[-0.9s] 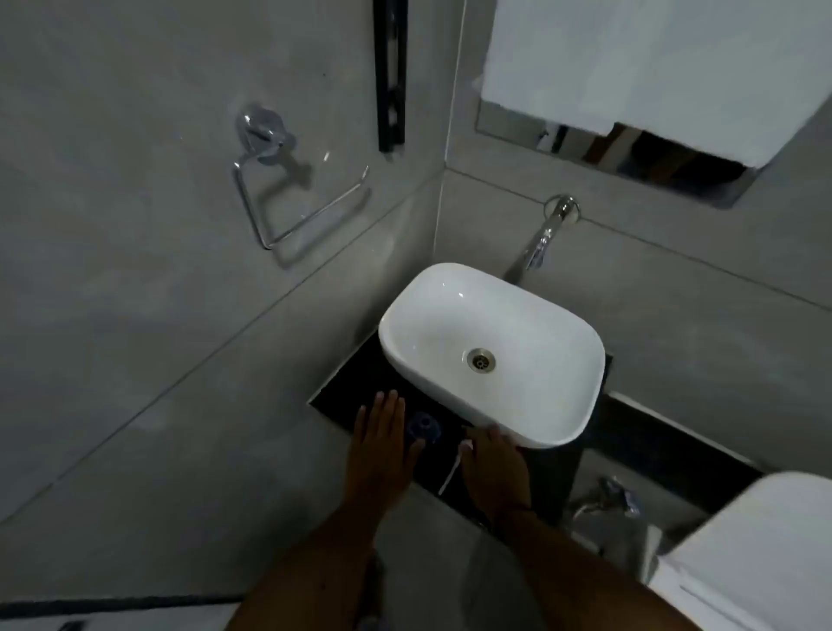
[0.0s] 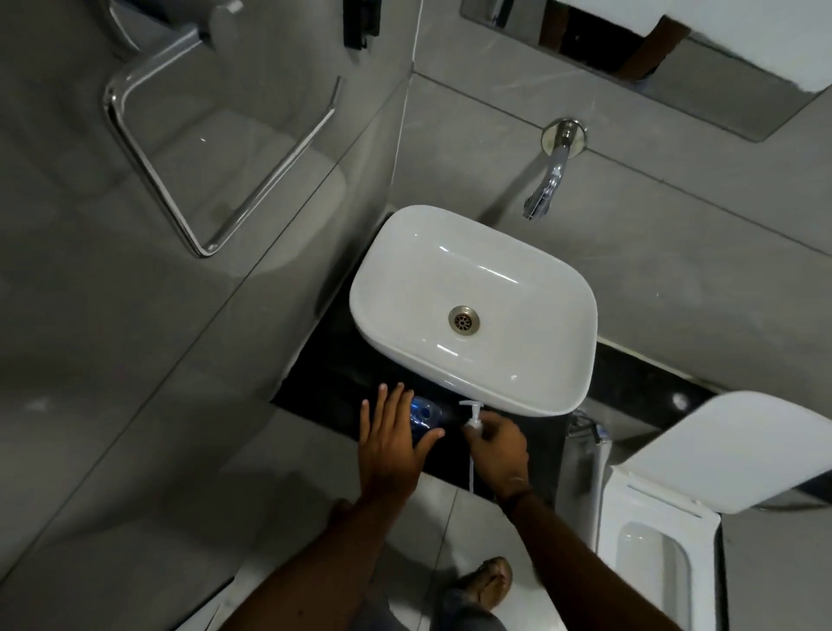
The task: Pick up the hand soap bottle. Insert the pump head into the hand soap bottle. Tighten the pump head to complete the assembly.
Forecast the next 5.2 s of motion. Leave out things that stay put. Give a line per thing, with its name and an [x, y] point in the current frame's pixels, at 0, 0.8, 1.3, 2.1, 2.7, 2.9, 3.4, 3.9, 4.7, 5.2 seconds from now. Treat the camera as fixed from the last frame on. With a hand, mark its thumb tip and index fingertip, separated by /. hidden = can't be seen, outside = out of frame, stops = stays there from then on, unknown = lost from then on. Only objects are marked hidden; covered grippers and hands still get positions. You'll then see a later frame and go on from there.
blue hand soap bottle: [424, 416] [419, 419] [420, 415] [420, 418] [421, 419] [421, 420] [421, 415] [420, 418] [421, 420] [348, 374]
white pump head with tube: [473, 419] [434, 401] [431, 406] [427, 410] [427, 411] [426, 411] [426, 410] [426, 410] [426, 410] [351, 364]
left hand: [441, 428]/[408, 394] [429, 428]/[407, 395] [420, 427]/[408, 395] [432, 429]/[406, 395] [428, 434]/[407, 394] [427, 433]/[405, 396] [417, 427]/[406, 395] [421, 425]/[406, 395] [434, 428]/[404, 391] [360, 382]/[331, 350]
right hand: [468, 428]/[469, 423] [425, 413]/[425, 392] [416, 427]/[437, 420] [424, 446]/[427, 402] [414, 424]/[416, 409] [409, 421]/[420, 415] [406, 431]/[437, 397] [417, 425]/[423, 406] [439, 420]/[430, 417] [366, 368]/[360, 366]

